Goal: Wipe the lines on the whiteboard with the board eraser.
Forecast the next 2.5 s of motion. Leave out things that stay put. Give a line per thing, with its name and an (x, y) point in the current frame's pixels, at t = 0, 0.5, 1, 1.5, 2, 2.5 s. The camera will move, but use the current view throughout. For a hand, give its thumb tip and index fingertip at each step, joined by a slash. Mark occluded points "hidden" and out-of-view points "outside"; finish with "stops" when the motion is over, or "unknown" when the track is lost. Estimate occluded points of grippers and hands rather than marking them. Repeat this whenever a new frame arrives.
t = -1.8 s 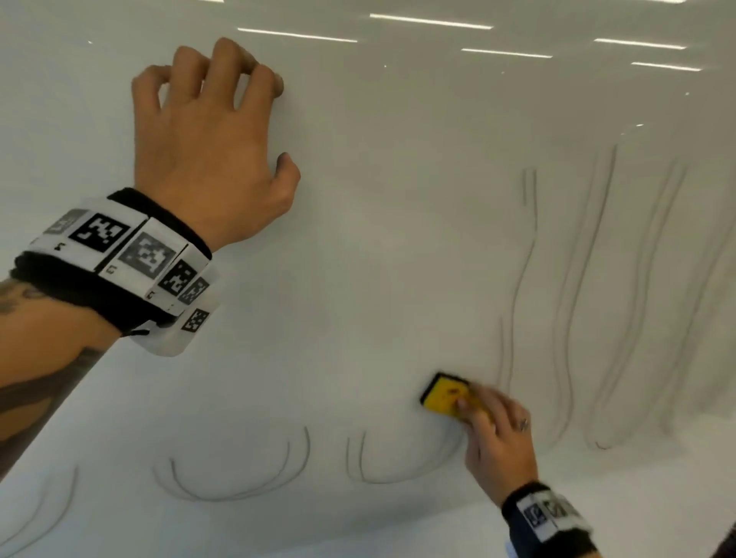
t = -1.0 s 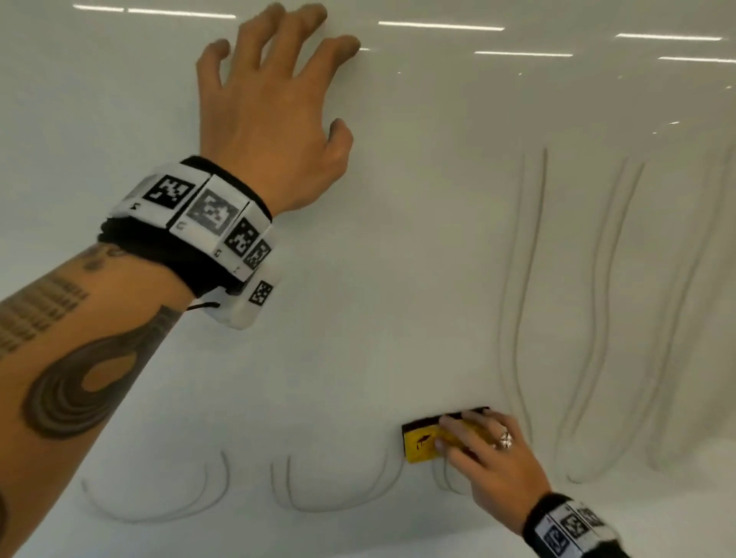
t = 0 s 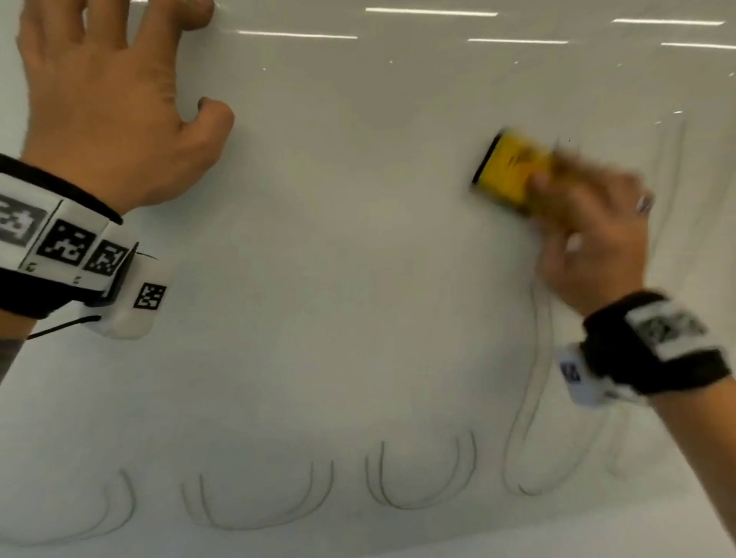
yellow board eraser with black felt: (526, 178) (513, 389) (580, 79) (658, 58) (520, 383) (598, 308)
left hand: (200, 95)/(180, 17) (238, 111)/(191, 15) (242, 108)/(196, 19) (252, 115)/(206, 19) (350, 110)/(291, 7) (472, 204)/(471, 81)
right hand: (552, 209)/(540, 180) (546, 406)/(516, 383) (606, 125)/(595, 87) (677, 115)/(684, 50) (567, 394)/(522, 373) (633, 334)/(606, 300)

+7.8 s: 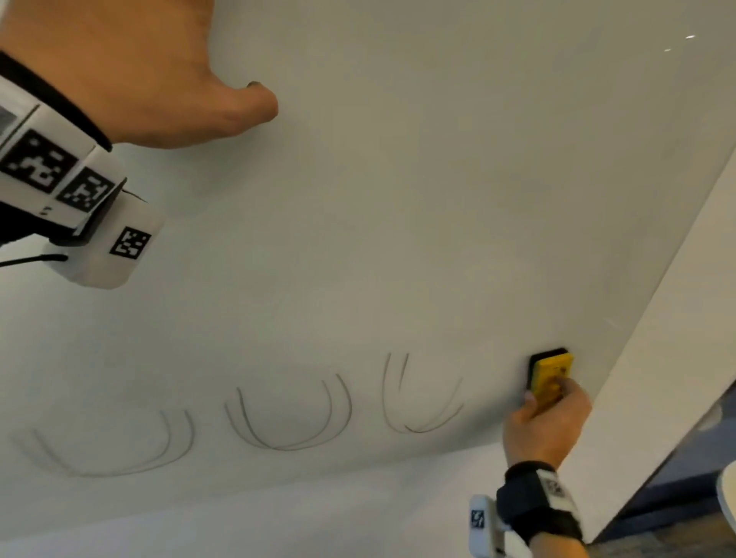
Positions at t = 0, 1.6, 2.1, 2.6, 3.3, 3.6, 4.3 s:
yellow board eraser with black felt: hidden hidden (409, 425) (438, 388) (395, 341) (336, 425) (237, 346)

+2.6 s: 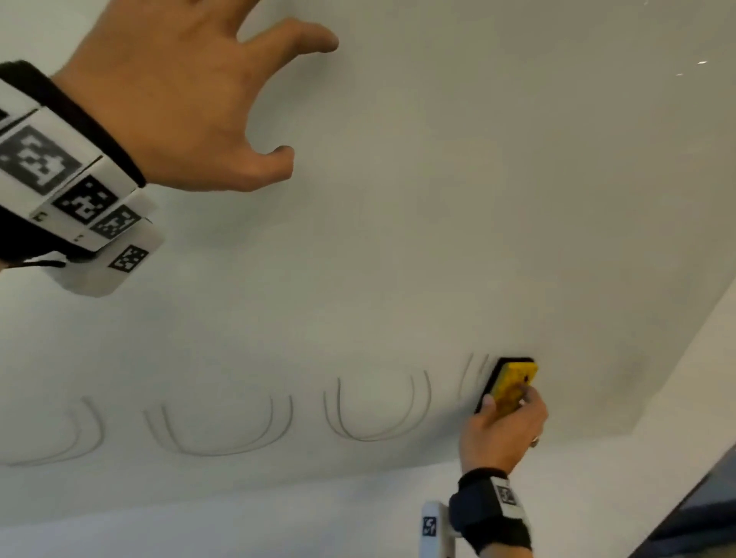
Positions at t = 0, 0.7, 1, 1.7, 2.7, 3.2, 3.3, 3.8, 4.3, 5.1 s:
yellow board eraser with black felt: (507, 388) (477, 341) (415, 417) (347, 339) (251, 372) (210, 417) (158, 369) (117, 349) (24, 390) outside
left hand: (298, 129)/(313, 15) (280, 159)/(289, 42) (285, 168)/(296, 52) (145, 152)/(127, 43) (121, 234)/(88, 92) (112, 233)/(94, 92) (112, 231)/(97, 94) outside outside outside
right hand: (488, 400)/(520, 387) (480, 378)/(479, 340) (434, 426)/(401, 415) (378, 348)/(339, 331) (283, 375)/(240, 367) (230, 416)/(199, 411) (187, 377)/(150, 362) (158, 362)/(109, 341) (58, 399)/(17, 385) outside

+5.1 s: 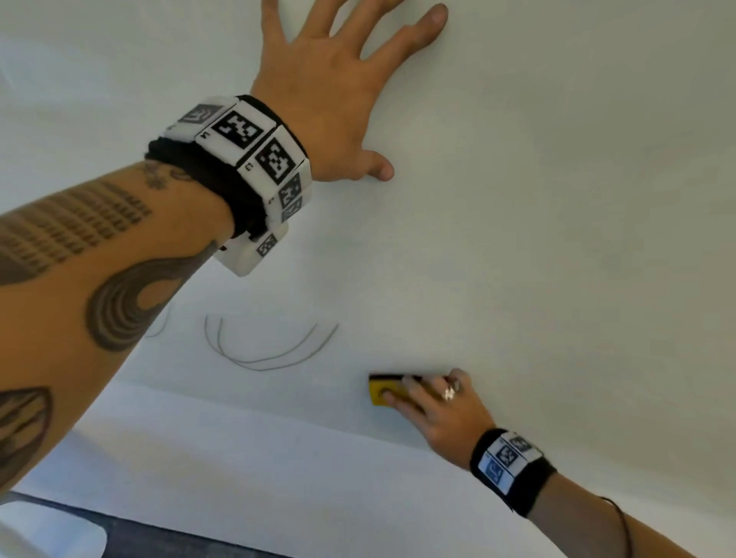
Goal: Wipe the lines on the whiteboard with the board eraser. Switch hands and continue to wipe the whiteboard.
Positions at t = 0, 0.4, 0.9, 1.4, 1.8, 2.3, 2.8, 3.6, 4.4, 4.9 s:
yellow board eraser with black felt: (404, 390) (410, 336) (476, 348) (308, 314) (279, 268) (224, 309) (215, 356) (84, 307) (125, 314) (77, 315)
left hand: (384, 169)/(417, 14) (379, 166)/(404, 21) (387, 170)/(414, 25) (174, 130)/(160, 12) (85, 61)/outside (77, 59)/outside (116, 312)/(103, 330) (106, 314)/(82, 291) (148, 312)/(125, 315) (94, 318)/(55, 310)
right hand: (422, 399)/(395, 385) (439, 356)/(405, 330) (509, 374)/(469, 342) (336, 335)/(303, 308) (311, 290)/(271, 261) (246, 320)/(216, 304) (230, 367)/(210, 354) (163, 283)/(169, 275) (228, 234)/(243, 199) (210, 253)/(224, 223)

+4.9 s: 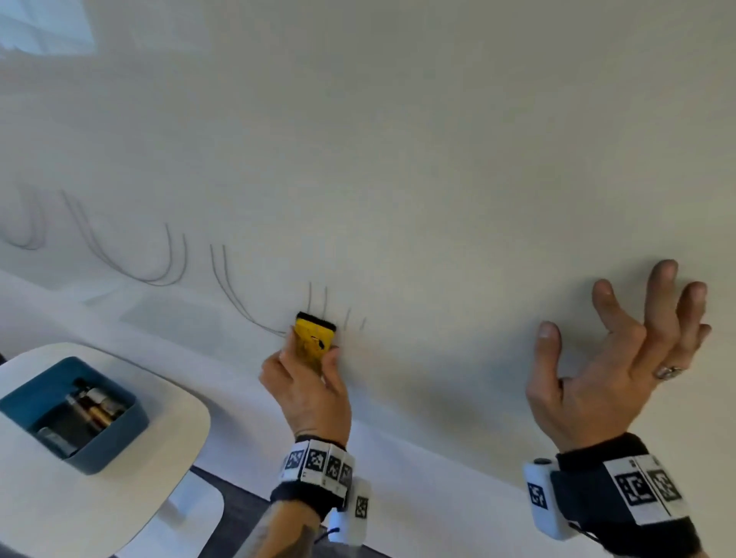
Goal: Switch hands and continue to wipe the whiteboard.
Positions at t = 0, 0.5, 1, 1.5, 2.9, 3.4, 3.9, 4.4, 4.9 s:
yellow board eraser with black felt: (313, 342) (276, 297) (260, 276) (192, 287) (216, 312) (185, 254) (128, 255) (107, 258) (92, 202)
left hand: (330, 347)/(291, 333) (291, 304)/(256, 291) (270, 283)/(242, 276) (206, 290)/(176, 281) (224, 320)/(198, 296) (194, 266)/(172, 235) (129, 257)/(111, 253) (114, 270)/(93, 245) (102, 217)/(74, 195)
right hand: (553, 319)/(597, 287) (483, 296)/(502, 271) (389, 254)/(397, 222) (375, 244)/(388, 219) (285, 212)/(288, 184) (203, 158)/(213, 132) (193, 170)/(208, 143) (121, 149)/(124, 111) (115, 145)/(120, 111)

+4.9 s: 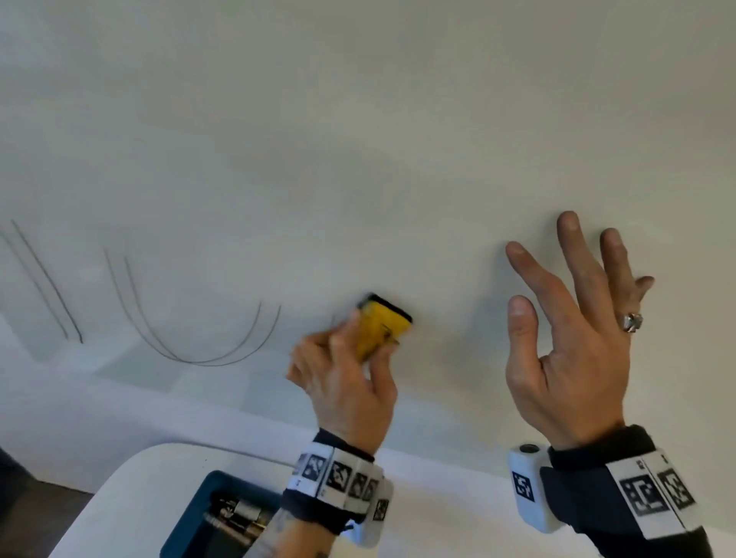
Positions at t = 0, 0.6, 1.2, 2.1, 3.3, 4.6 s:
yellow board eraser with black felt: (376, 328) (302, 295) (291, 352) (363, 415) (325, 323) (125, 352)
left hand: (387, 344)/(354, 321) (320, 297)/(274, 293) (320, 356)/(266, 346) (381, 420)/(338, 401) (335, 346)/(309, 314) (141, 365)/(106, 358)
right hand: (524, 296)/(516, 253) (507, 291)/(506, 257) (556, 313)/(547, 273) (525, 312)/(514, 286) (342, 265)/(353, 225) (245, 264)/(262, 226)

